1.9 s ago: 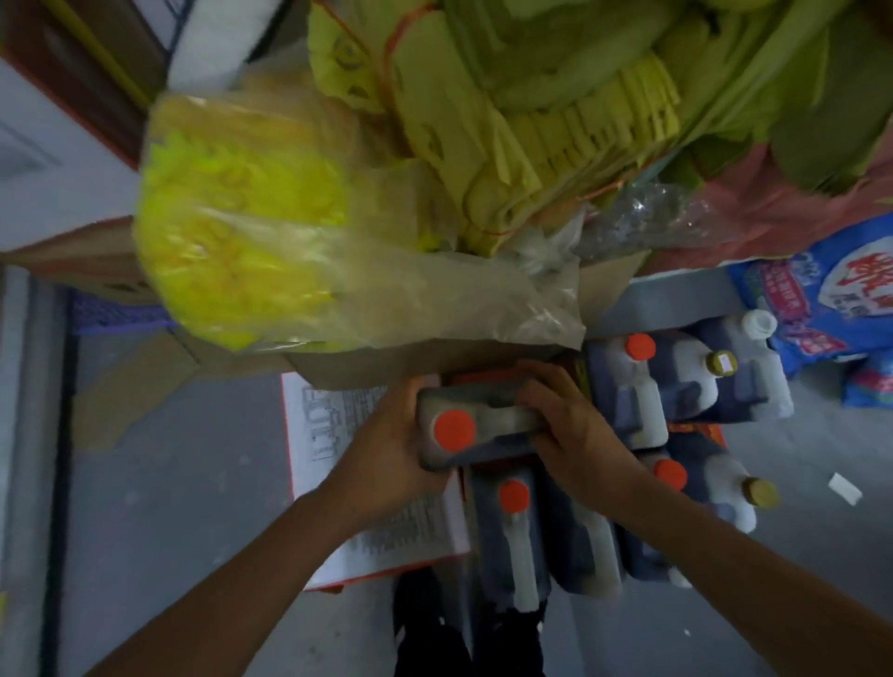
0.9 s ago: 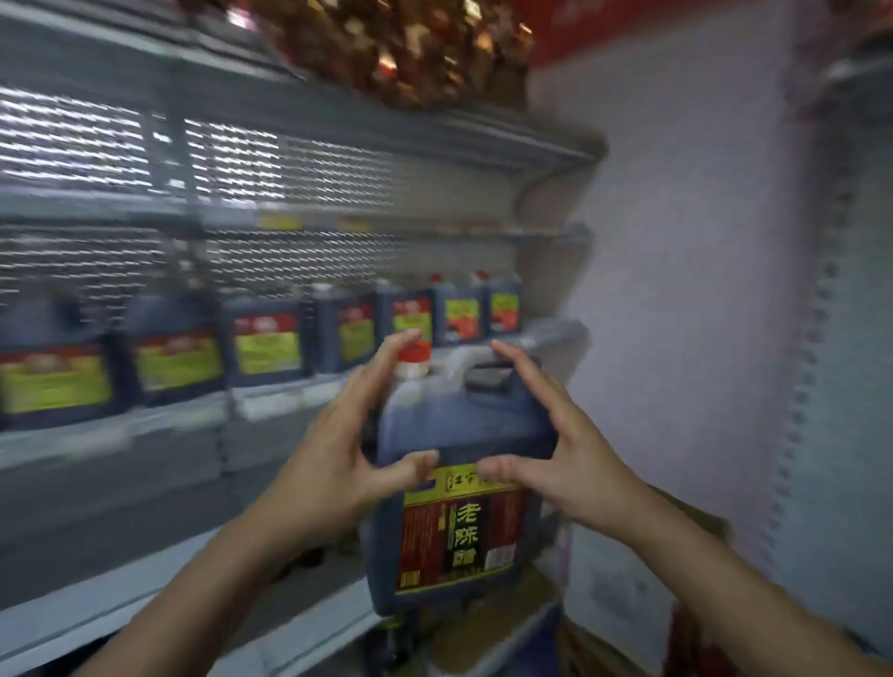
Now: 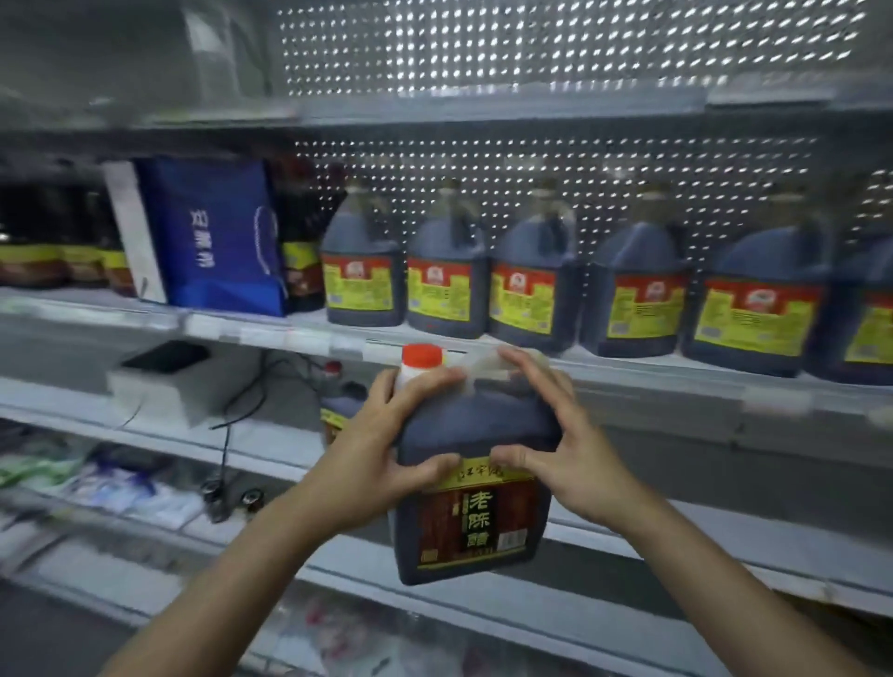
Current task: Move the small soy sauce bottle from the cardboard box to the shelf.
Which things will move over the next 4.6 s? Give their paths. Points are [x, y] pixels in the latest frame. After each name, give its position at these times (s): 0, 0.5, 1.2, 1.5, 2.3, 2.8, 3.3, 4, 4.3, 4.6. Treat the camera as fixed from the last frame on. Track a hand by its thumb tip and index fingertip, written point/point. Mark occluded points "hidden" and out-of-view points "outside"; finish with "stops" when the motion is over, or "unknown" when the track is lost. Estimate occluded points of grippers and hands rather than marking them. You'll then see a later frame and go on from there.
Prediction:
red-capped dark jug: [474, 468] [445, 474] [444, 445] [440, 448] [436, 444] stops
left hand: [457, 456]/[459, 373] [436, 457]/[434, 400] [429, 427]/[431, 394] [423, 431]/[426, 397] [418, 430]/[414, 399] [400, 437]/[406, 401] [527, 506]/[551, 492] unknown
right hand: [493, 453]/[499, 351] [457, 455]/[454, 392] [448, 429]/[464, 392] [446, 430]/[462, 389] [449, 429]/[444, 399] [448, 432]/[452, 400] [587, 526]/[587, 501] unknown

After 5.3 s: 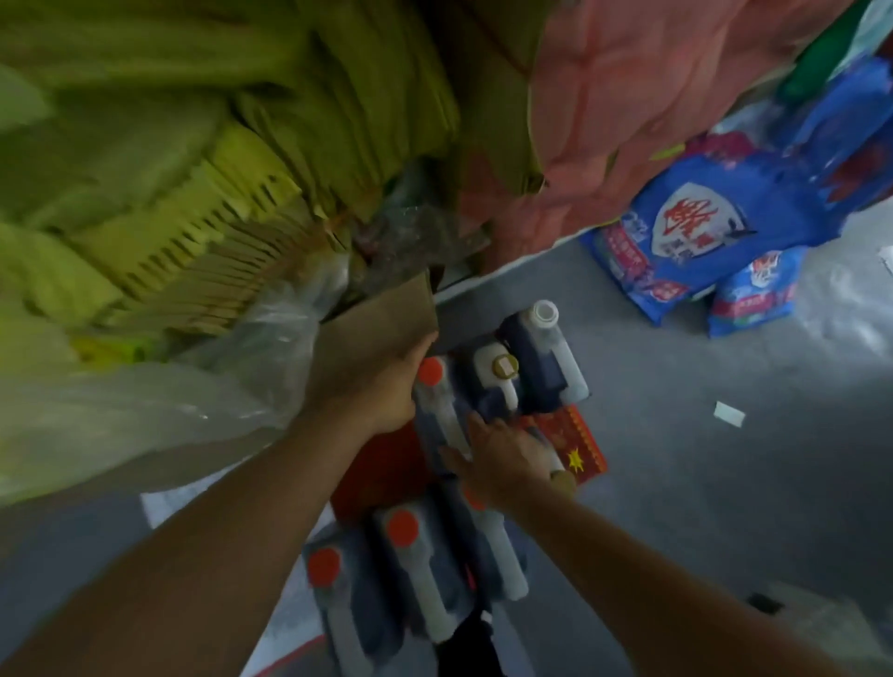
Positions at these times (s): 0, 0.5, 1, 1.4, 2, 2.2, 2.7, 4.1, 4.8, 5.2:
red-capped dark jug: [444, 408] [402, 423] [414, 429] hidden hidden hidden hidden hidden hidden hidden
left hand: [414, 392]/[430, 329] [372, 458]/[363, 380] [385, 477]/[362, 394] unknown
right hand: [446, 442]/[465, 405] [432, 450]/[415, 401] [449, 453]/[416, 383] unknown

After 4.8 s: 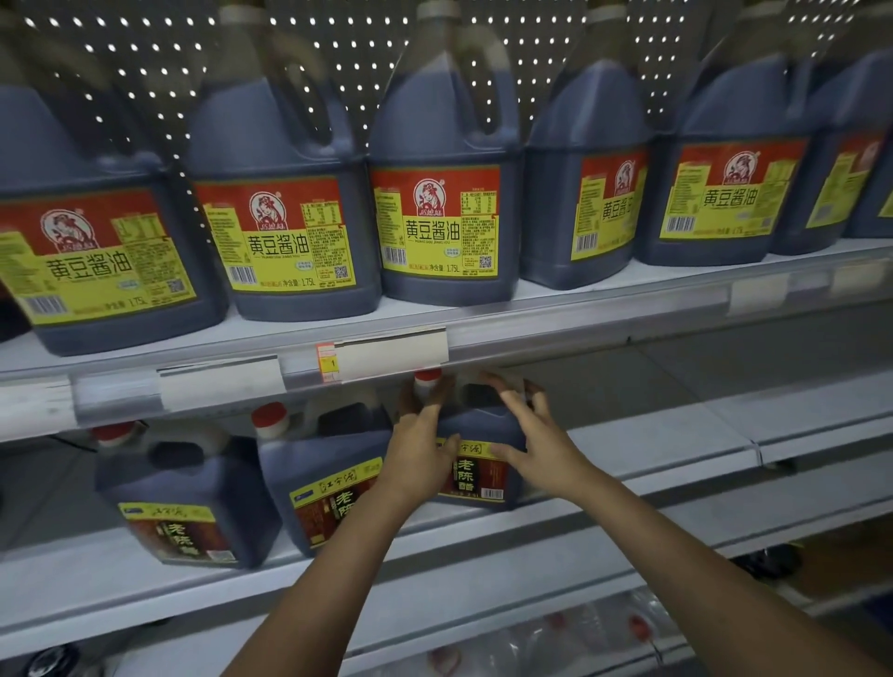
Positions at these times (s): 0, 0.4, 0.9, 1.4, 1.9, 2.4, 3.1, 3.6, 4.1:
left hand: [457, 433]/[449, 397] [527, 463]/[527, 425] outside unknown
right hand: [491, 441]/[492, 382] [608, 471]/[595, 433] outside unknown

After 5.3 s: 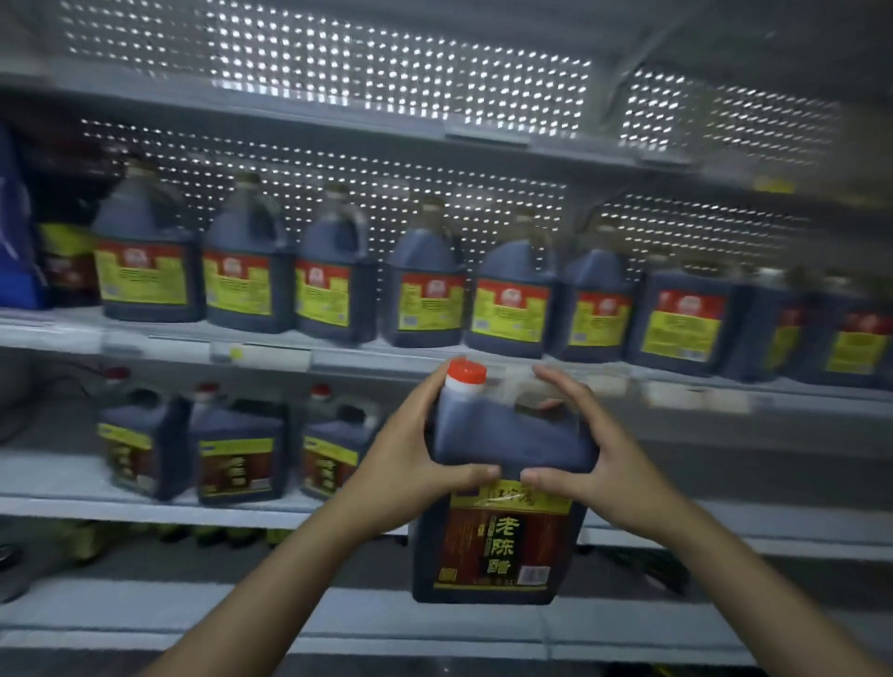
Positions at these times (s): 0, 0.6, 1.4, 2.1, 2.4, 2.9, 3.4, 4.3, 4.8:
red-capped dark jug: [502, 489] [437, 473] [437, 458] [436, 460] [435, 459] [433, 460] [426, 461] stops
left hand: [497, 465]/[468, 354] [430, 461]/[410, 397] [430, 447]/[415, 403] [425, 446]/[419, 412] [421, 446]/[417, 412] [419, 450]/[418, 412] [450, 475]/[461, 458] unknown
right hand: [524, 477]/[534, 374] [446, 461]/[451, 404] [444, 446]/[446, 400] [448, 444]/[447, 399] [445, 447]/[446, 401] [446, 444]/[446, 403] [488, 491]/[490, 462] unknown

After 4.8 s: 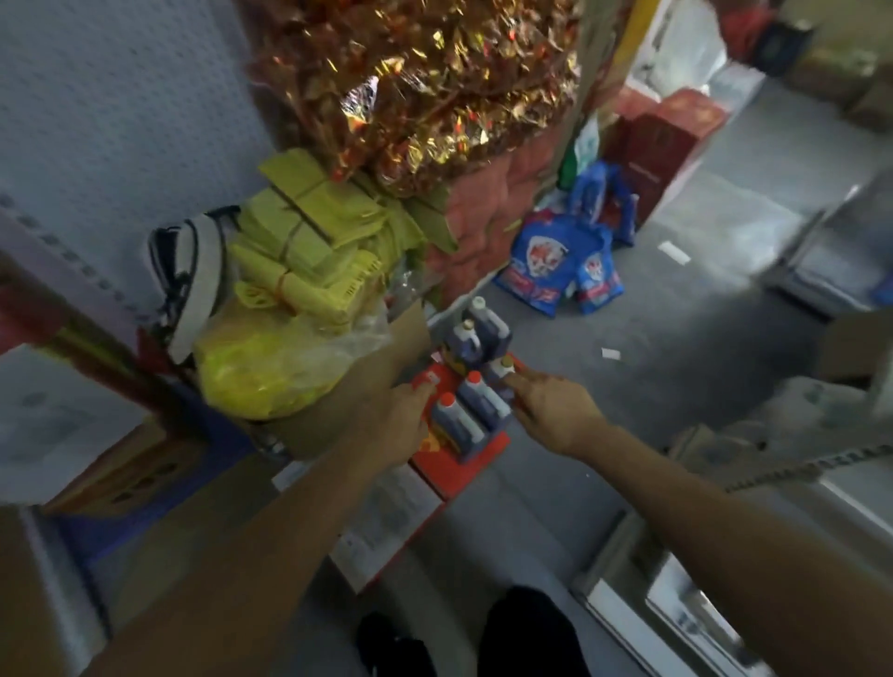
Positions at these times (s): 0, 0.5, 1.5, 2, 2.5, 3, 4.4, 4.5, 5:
red-capped dark jug: [459, 426] [459, 426] [423, 394] outside hidden hidden hidden hidden hidden
left hand: [426, 411]/[432, 392] [445, 409]/[445, 373] [409, 406]/[402, 373] unknown
right hand: [508, 396]/[502, 385] [484, 427]/[487, 401] [447, 408]/[446, 370] outside unknown

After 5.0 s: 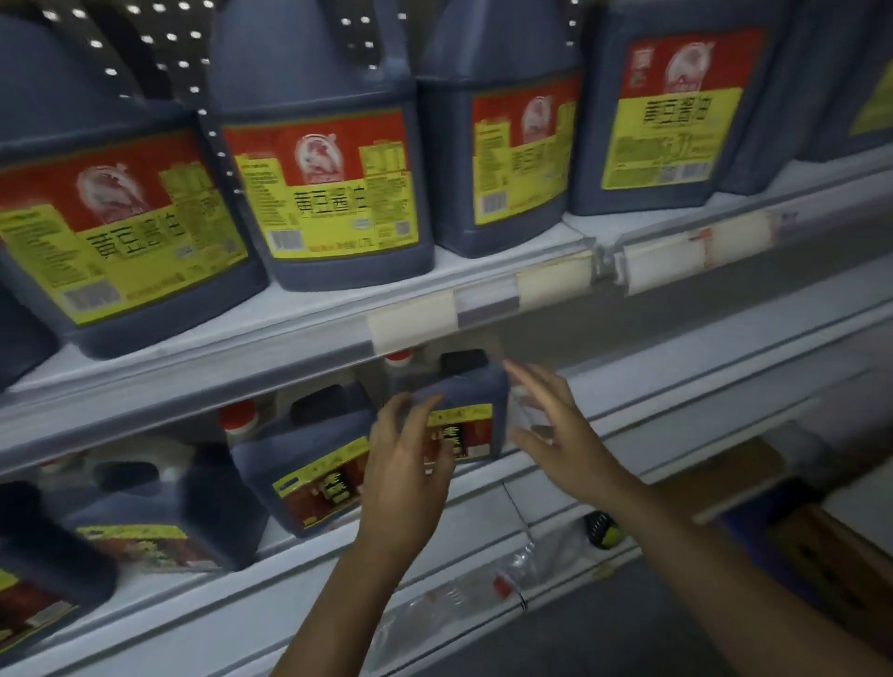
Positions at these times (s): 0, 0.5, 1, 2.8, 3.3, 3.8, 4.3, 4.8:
red-capped dark jug: outside outside outside hidden hidden hidden [697, 424] [627, 357]
left hand: [445, 443]/[440, 394] outside unknown
right hand: [510, 422]/[506, 366] outside unknown

